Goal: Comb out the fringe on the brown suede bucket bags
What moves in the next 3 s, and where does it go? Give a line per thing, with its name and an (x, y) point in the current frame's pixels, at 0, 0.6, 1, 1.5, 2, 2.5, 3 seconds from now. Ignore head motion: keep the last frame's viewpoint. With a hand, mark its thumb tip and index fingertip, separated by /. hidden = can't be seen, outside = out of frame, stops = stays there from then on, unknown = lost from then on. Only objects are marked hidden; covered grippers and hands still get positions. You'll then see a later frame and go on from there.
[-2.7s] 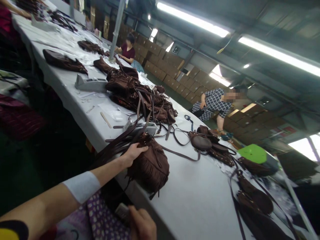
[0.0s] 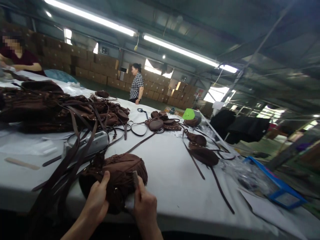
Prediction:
brown suede fringed bucket bag: (116, 179) (118, 187) (117, 189) (119, 187) (117, 189) (125, 199) (132, 188)
small pale comb: (137, 188) (142, 180) (156, 176) (167, 180) (180, 188) (142, 187) (140, 195)
left hand: (112, 173)/(117, 170) (122, 183)/(122, 182) (115, 188)/(113, 185) (121, 191)/(120, 188) (119, 214)/(118, 202) (107, 220)/(118, 209) (135, 205)/(131, 173)

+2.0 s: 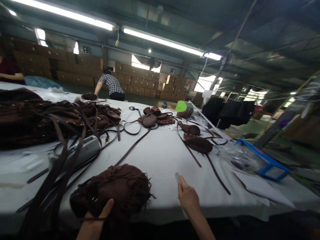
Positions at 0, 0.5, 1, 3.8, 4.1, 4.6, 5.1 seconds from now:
brown suede fringed bucket bag: (113, 193) (122, 202) (126, 191) (109, 237) outside (128, 219) outside
small pale comb: (178, 180) (140, 186) (137, 195) (141, 213) outside outside outside
left hand: (117, 219)/(114, 206) (103, 229)/(116, 213) (130, 208)/(124, 175) (106, 208)/(114, 203) (135, 233)/outside (136, 234)/(133, 223) outside
right hand: (181, 184)/(180, 175) (144, 192)/(142, 181) (142, 207)/(142, 192) (155, 223)/(144, 216) outside outside outside

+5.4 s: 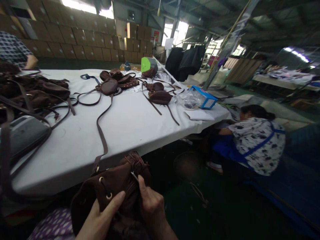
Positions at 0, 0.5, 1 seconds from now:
brown suede fringed bucket bag: (111, 197) (113, 188) (115, 186)
small pale comb: (135, 177) (154, 170) (174, 171)
left hand: (124, 186)/(123, 183) (126, 186)/(122, 181) (118, 182)/(117, 180)
right hand: (141, 192)/(139, 175) (159, 185)/(158, 168) (176, 174)/(173, 165)

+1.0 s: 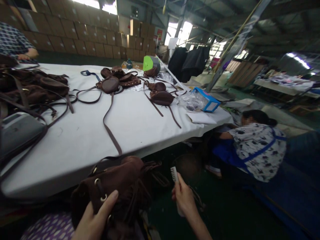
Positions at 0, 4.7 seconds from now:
brown suede fringed bucket bag: (113, 195) (86, 178)
small pale comb: (174, 177) (104, 144)
left hand: (115, 191)/(114, 187) (49, 182)/(51, 168)
right hand: (176, 181)/(174, 171) (119, 144)/(113, 140)

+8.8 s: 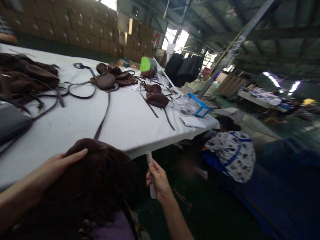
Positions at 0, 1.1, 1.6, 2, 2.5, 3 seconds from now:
brown suede fringed bucket bag: hidden (89, 193) (77, 175) (65, 155) (41, 119) hidden
small pale comb: (150, 167) (119, 167) (147, 165) (116, 134) (50, 121) (100, 183)
right hand: (149, 162)/(148, 157) (122, 188)/(122, 168) (153, 169)/(148, 167) (117, 137)/(117, 130) (81, 128)/(62, 122) (111, 171)/(111, 175)

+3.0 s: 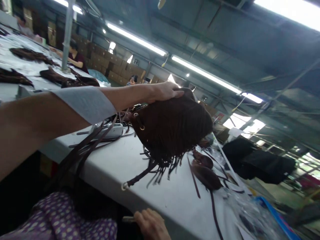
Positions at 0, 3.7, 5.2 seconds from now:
small pale comb: (129, 219) hidden (188, 194)
brown suede fringed bucket bag: (166, 133) (166, 133) (173, 186)

